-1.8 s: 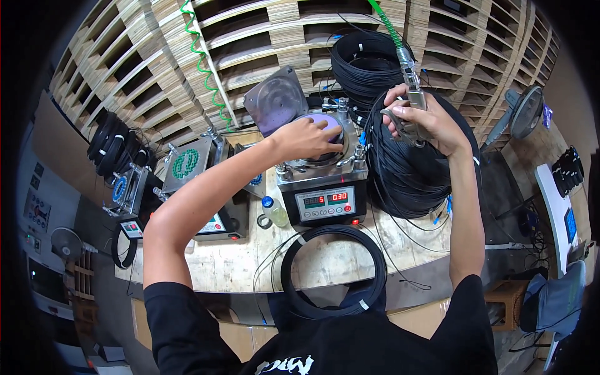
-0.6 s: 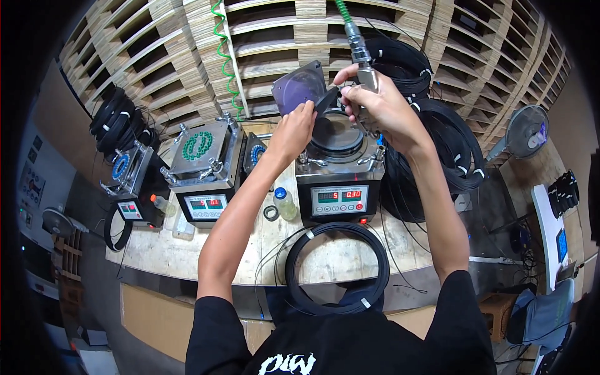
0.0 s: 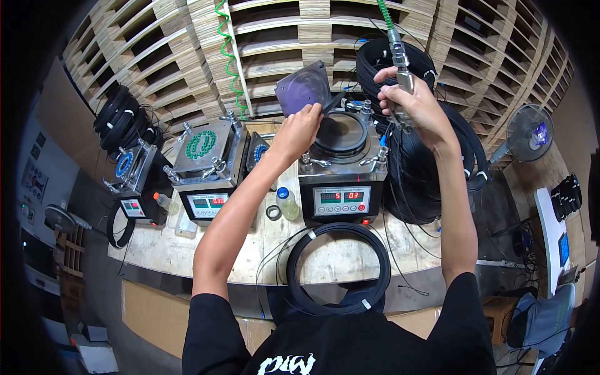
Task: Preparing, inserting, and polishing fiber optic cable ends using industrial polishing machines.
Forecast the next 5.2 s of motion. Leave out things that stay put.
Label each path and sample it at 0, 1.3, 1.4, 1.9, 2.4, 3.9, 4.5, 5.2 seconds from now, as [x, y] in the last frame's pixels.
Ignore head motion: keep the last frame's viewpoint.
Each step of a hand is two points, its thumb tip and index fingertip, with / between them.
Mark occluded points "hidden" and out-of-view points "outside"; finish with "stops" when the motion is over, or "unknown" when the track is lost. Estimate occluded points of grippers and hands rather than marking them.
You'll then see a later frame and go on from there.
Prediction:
metal spray gun on green hose: [404, 84] [267, 31] [244, 38] [241, 64] [244, 83] stops
purple polishing disc: [332, 103] [340, 129] stops
clear bottle with blue cap: [288, 203] [288, 203] [288, 203] [288, 203] [288, 203] [286, 107] [347, 102] [335, 93]
left hand: [321, 117]/[315, 115] [258, 2]/[263, 4] [243, 16]/[241, 20] [241, 50]/[235, 49] [244, 73]/[245, 72] [288, 102]/[279, 103] [354, 116]/[337, 97] [347, 107]/[327, 89]
right hand: [385, 88]/[378, 82] [393, 146]/[389, 141] [396, 164]/[393, 159] [400, 175]/[399, 167] [400, 171]/[398, 165] [392, 164]/[388, 161] stops

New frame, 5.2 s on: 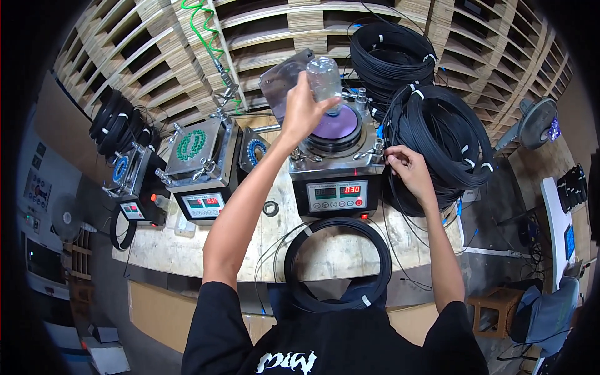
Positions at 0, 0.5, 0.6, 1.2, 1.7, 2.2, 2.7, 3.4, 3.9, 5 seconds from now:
clear bottle with blue cap: [324, 83] [315, 96] [310, 102] [227, 144] [279, 196] stops
square metal fixture plate with green sockets: [283, 81] [283, 81] [283, 81] [283, 81] [283, 81] [283, 81] [283, 81] [298, 88] [341, 77] [335, 122]
left hand: [340, 98]/[317, 79] [336, 103]/[309, 86] [328, 106]/[301, 90] [224, 165]/[237, 148] [291, 208]/[277, 190] [291, 212]/[279, 191] [266, 137]/[267, 130] [290, 114]/[287, 114] [316, 109]/[296, 66] [308, 125]/[302, 124]
right hand: [389, 158]/[385, 155] [391, 159]/[387, 155] [391, 159]/[388, 156] [393, 159]/[390, 146] [392, 155]/[390, 142] [390, 159]/[388, 145] [389, 158]/[386, 145] [391, 109]/[382, 110] [376, 68]/[367, 70] [356, 115]/[366, 123]

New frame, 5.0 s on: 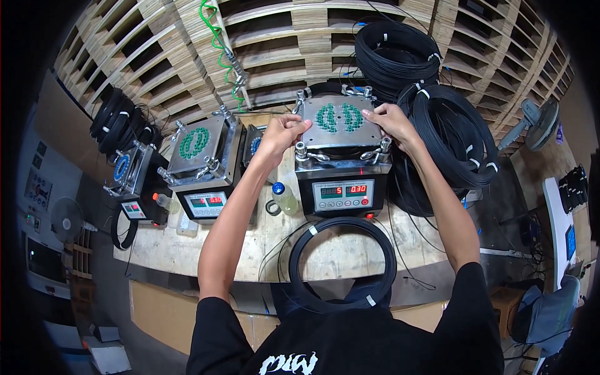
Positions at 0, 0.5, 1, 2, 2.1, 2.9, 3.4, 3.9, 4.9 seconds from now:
black fiber cable coil with white tape: [342, 263] [342, 263] [342, 263] [336, 273] [327, 270] [189, 189] [206, 189] [217, 180] [226, 179]
left hand: [312, 123]/[305, 121] [310, 127]/[302, 125] [278, 232]/[277, 223] [297, 259]/[294, 247] [282, 257]/[277, 244] [141, 157]/[156, 170] [168, 157]/[178, 155] [165, 155]/[179, 152] [169, 230]/[175, 238]
right hand: [360, 112]/[370, 121] [362, 114]/[372, 113] [410, 200]/[403, 201] [371, 247]/[371, 234] [362, 241]/[362, 227] [212, 142]/[223, 133] [235, 160]/[247, 150] [246, 152]/[254, 143] [279, 206]/[282, 206]

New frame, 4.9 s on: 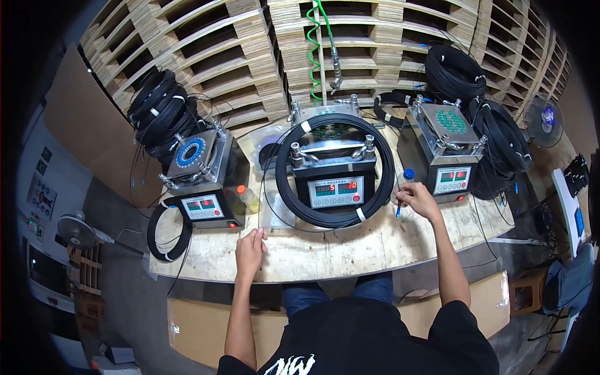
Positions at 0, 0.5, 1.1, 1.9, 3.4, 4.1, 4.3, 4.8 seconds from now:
left hand: [261, 229]/[263, 240] [247, 132]/[251, 130] [293, 99]/[298, 96] [319, 107]/[321, 96] [322, 113]/[319, 112] [321, 117]/[319, 112] [311, 117]/[311, 114] [295, 130]/[299, 124]
right hand: [397, 193]/[396, 194] [395, 124]/[392, 119] [357, 90]/[353, 88] [336, 109]/[334, 105] [335, 118]/[339, 115] [337, 116]/[337, 112] [357, 90]/[352, 87] [333, 105]/[329, 107]

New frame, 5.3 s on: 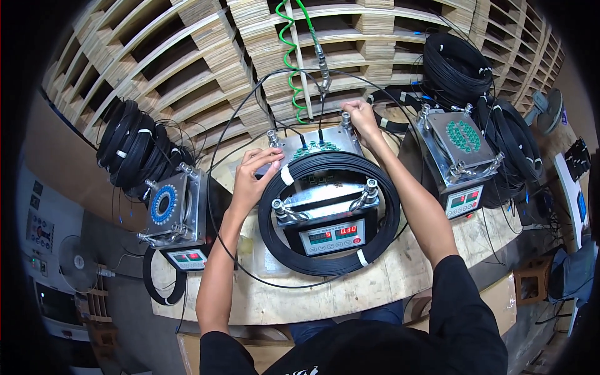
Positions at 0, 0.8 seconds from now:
right hand: [338, 104]/[338, 107] [351, 108]/[345, 103]

